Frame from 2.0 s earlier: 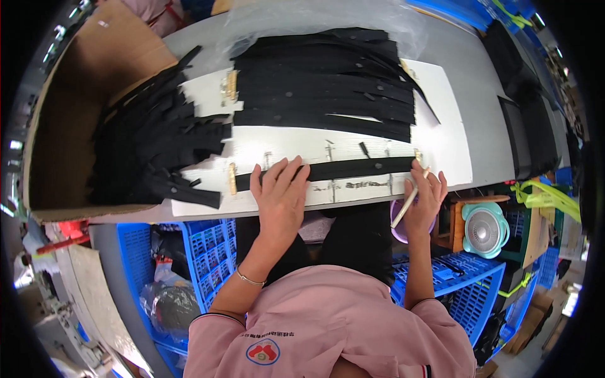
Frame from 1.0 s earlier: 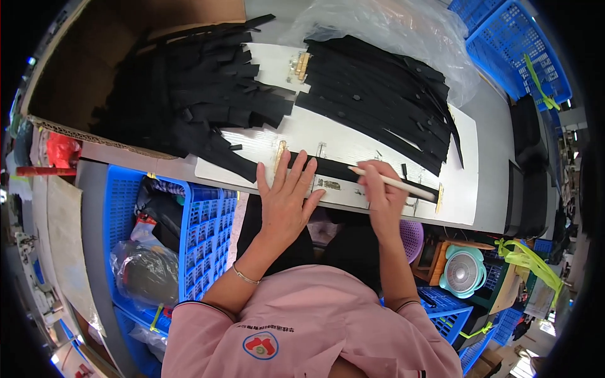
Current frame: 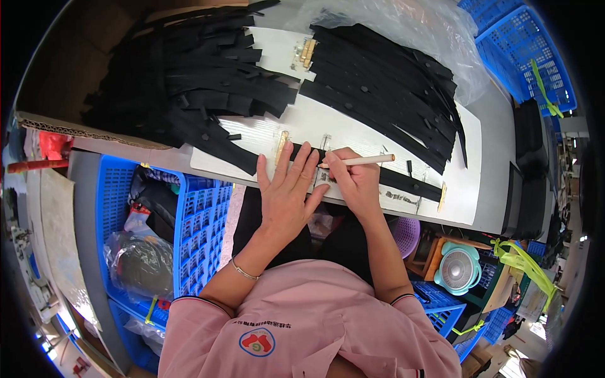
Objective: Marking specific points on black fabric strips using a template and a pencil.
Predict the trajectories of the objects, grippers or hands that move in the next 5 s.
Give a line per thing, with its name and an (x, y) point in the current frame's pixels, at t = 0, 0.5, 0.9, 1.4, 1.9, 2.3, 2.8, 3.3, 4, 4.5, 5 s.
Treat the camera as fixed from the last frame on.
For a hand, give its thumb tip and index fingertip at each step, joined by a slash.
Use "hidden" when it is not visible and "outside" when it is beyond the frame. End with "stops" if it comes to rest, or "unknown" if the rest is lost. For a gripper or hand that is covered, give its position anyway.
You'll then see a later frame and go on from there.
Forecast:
white marking pencil: (359, 161) (416, 179) (412, 176) (409, 176) (444, 198) (446, 189) (440, 189) (437, 187) (451, 197) (447, 194) (431, 193)
black fabric strip: (369, 173) (362, 171) (363, 171) (364, 172) (360, 170) (356, 170) (350, 169) (348, 165) (373, 140) (364, 135) (365, 135)
left hand: (322, 187)/(313, 154) (316, 187)/(312, 154) (358, 204)/(363, 170) (363, 201)/(366, 175) (358, 199)/(364, 175) (377, 198)/(381, 177) (408, 192)/(412, 186) (406, 191)/(409, 183) (373, 162)/(383, 138) (222, 87)/(200, 67) (229, 96)/(208, 95)
right hand: (329, 157)/(326, 161) (397, 164)/(387, 169) (394, 162)/(385, 168) (390, 167)/(381, 175) (423, 183)/(412, 189) (433, 177)/(423, 181) (429, 176)/(420, 181) (424, 181)/(417, 187) (441, 182)/(431, 185) (438, 179)/(431, 169) (424, 176)/(426, 160)

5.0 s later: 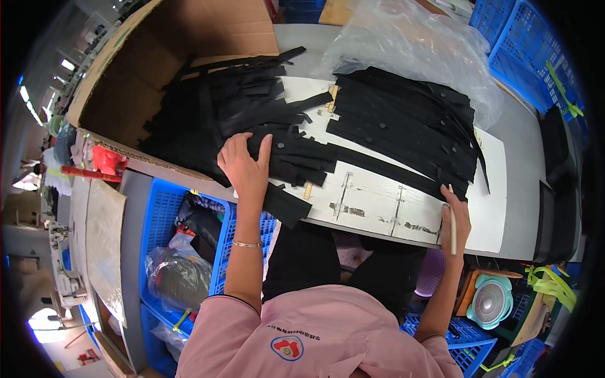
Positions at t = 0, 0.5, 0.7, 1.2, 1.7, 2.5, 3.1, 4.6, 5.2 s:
white marking pencil: (453, 222) (446, 201) (448, 213) (419, 229) (419, 238) (441, 251) (453, 255) (378, 198) (431, 207)
black fabric strip: (389, 170) (403, 161) (403, 162) (406, 166) stops
black fabric strip: hidden hidden hidden (334, 173) (347, 173) (384, 204) stops
left hand: (267, 138)/(249, 136) (261, 131)/(258, 130) (266, 135)/(265, 133) (326, 165)/(322, 139) (274, 149)/(274, 118) (338, 224)/(342, 194) (342, 220)/(338, 190) (348, 219)/(339, 189) (343, 218)/(336, 189)
right hand: (445, 205)/(447, 190) (444, 186)/(452, 170) (445, 197)/(453, 181) (408, 211)/(415, 198) (410, 224)/(414, 210) (434, 239)/(444, 226) (450, 237)/(456, 225) (352, 194)/(349, 196) (413, 195)/(406, 199)

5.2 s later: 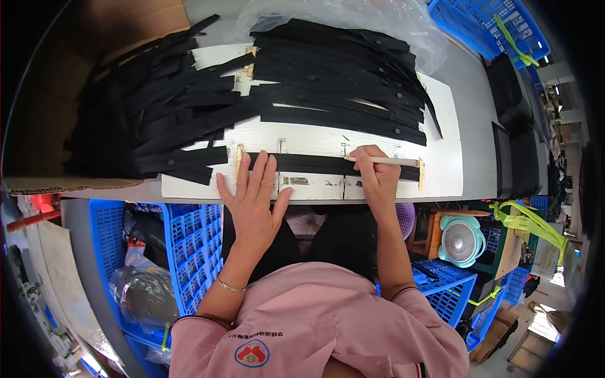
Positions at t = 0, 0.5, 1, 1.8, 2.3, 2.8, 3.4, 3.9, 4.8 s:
white marking pencil: (383, 161) (378, 160) (378, 166) (430, 168) (419, 169) (420, 172) (433, 179) (437, 181) (426, 176)
black fabric strip: (334, 165) (335, 166) (338, 165) (339, 165) (337, 167) (337, 167) (338, 167) (344, 113) (343, 114)
left hand: (286, 190)/(271, 160) (322, 184)/(322, 161) (333, 173)/(334, 166) (330, 172)/(330, 167) (383, 176)/(384, 169) unknown
right hand: (360, 151)/(353, 157) (355, 151)/(350, 157) (354, 161)/(351, 169) (414, 158)/(402, 163) (403, 159)/(395, 163) (402, 165)/(397, 172) (420, 166)/(409, 171) (427, 166)/(415, 169) (417, 156)/(412, 149)

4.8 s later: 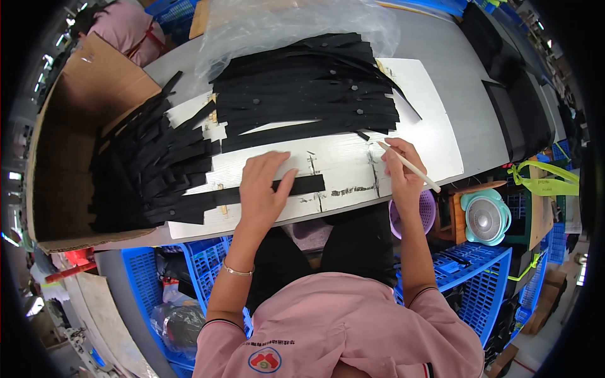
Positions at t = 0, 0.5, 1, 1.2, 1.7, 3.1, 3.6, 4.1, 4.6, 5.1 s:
white marking pencil: (408, 165) (344, 121) (342, 121) (349, 121) (346, 206) (413, 196) (305, 179) (294, 181) (295, 187) (357, 171)
black fabric strip: (240, 195) (249, 190) (249, 190) (249, 190) (254, 188) (310, 184) (314, 182) (308, 183) (313, 183) (314, 181)
left hand: (292, 173)/(286, 156) (314, 164)/(303, 140) (315, 163)/(305, 140) (315, 162)/(304, 139) (301, 165)/(296, 145) (276, 218)/(253, 196) stops
right hand: (393, 147)/(387, 142) (322, 125)/(321, 129) (318, 124)/(318, 127) (324, 122)/(320, 121) (339, 196)/(337, 177) (401, 186)/(406, 168) (278, 182)/(273, 181) (269, 183)/(267, 181) (270, 192)/(270, 196) (335, 166)/(329, 171)

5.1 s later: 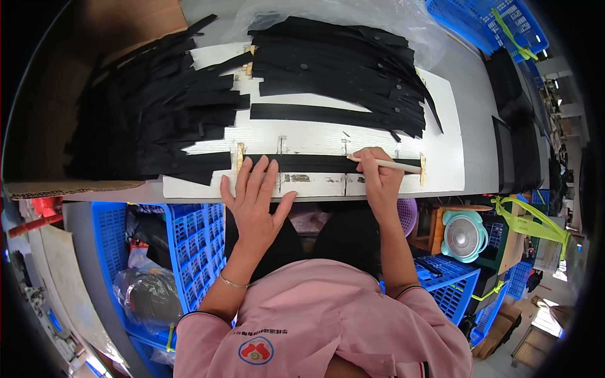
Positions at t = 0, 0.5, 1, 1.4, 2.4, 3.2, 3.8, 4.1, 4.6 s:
white marking pencil: (385, 163) (381, 163) (380, 166) (407, 172) (422, 167) (427, 172) (435, 176) (429, 174) (411, 190)
black fabric strip: (336, 163) (336, 164) (338, 163) (336, 164) (328, 166) (327, 168) (340, 131) (341, 125) (341, 125)
left hand: (289, 193)/(275, 165) (324, 184)/(320, 160) (333, 173)/(335, 164) (330, 172)/(334, 164) (384, 174)/(386, 167) (379, 182)/(384, 166) (332, 159)/(338, 134) (201, 168)/(198, 151) (346, 168)/(344, 166)
right hand: (365, 153)/(356, 157) (359, 152)/(351, 156) (359, 158)/(350, 166) (387, 161)/(375, 170) (409, 156)/(399, 161) (411, 167)/(401, 174) (422, 161)/(409, 167) (413, 160)/(403, 165) (403, 169)/(406, 156)

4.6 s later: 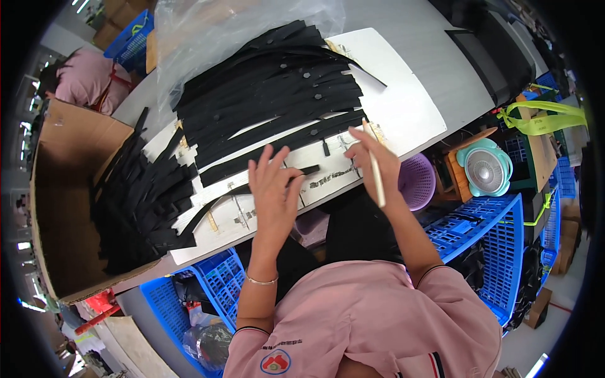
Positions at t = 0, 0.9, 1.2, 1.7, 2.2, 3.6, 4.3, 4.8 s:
white marking pencil: (374, 165) (358, 189) (384, 176) (393, 169) (289, 177) (327, 152) (323, 158) (323, 162)
black fabric strip: (244, 189) (274, 190) (292, 172) (293, 178) (283, 182) (287, 181) (287, 181) (291, 178)
left hand: (298, 179)/(296, 178) (329, 169)/(324, 152) (293, 202)/(281, 182) (271, 222)/(240, 203) (270, 221)/(236, 203) (272, 223)/(236, 205) (291, 193)/(283, 181) (290, 188)/(285, 182)
right hand: (356, 149)/(350, 136) (346, 181)/(348, 158) (371, 165)/(373, 142) (381, 154)/(376, 137) (267, 182)/(262, 181) (303, 157)/(299, 165) (299, 159)/(301, 167) (299, 166)/(305, 175)

